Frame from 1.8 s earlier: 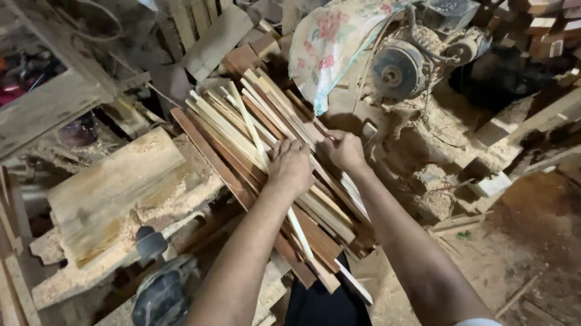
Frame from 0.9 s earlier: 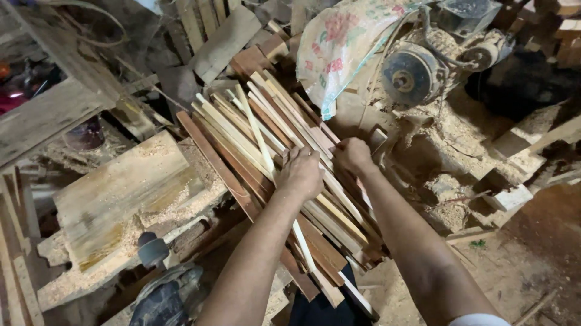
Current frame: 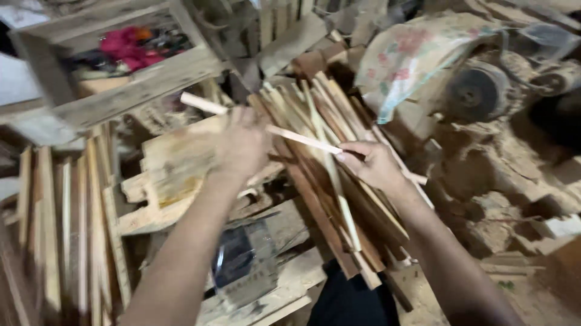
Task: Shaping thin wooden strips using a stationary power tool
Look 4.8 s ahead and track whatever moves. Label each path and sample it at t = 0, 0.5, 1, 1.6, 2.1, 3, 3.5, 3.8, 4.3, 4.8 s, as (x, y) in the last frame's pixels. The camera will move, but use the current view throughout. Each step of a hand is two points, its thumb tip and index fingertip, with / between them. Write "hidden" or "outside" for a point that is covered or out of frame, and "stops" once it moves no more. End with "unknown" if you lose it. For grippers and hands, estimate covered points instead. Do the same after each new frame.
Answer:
thin pale wooden strip: (304, 139) (197, 163) (205, 154) (221, 148) (225, 144) (234, 140) (243, 140) stops
left hand: (265, 146)/(264, 128) (179, 178)/(176, 174) (177, 181)/(174, 175) (180, 181)/(178, 175) (184, 179)/(182, 176) (195, 177)/(195, 173) (198, 174)/(195, 167) (200, 175)/(198, 170) stops
right hand: (341, 155)/(339, 143) (229, 165)/(222, 156) (220, 160)/(215, 151) (228, 159)/(225, 151) (221, 156)/(220, 149) (217, 165)/(216, 154) (214, 165)/(216, 157) (216, 166)/(218, 157) (216, 166)/(218, 156) (221, 167)/(222, 159)

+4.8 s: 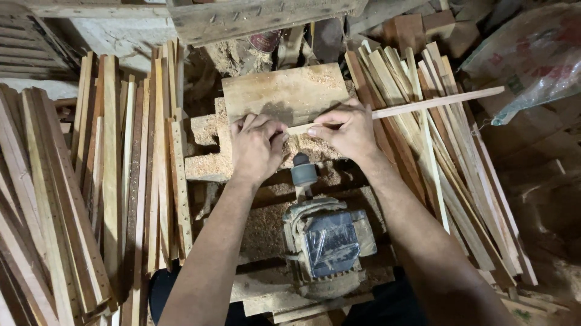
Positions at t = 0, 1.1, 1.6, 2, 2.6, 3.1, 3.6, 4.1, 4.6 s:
thin pale wooden strip: (385, 112) (383, 114) (382, 118) (376, 116) (374, 117) (364, 116) (362, 117) (359, 119) (351, 118)

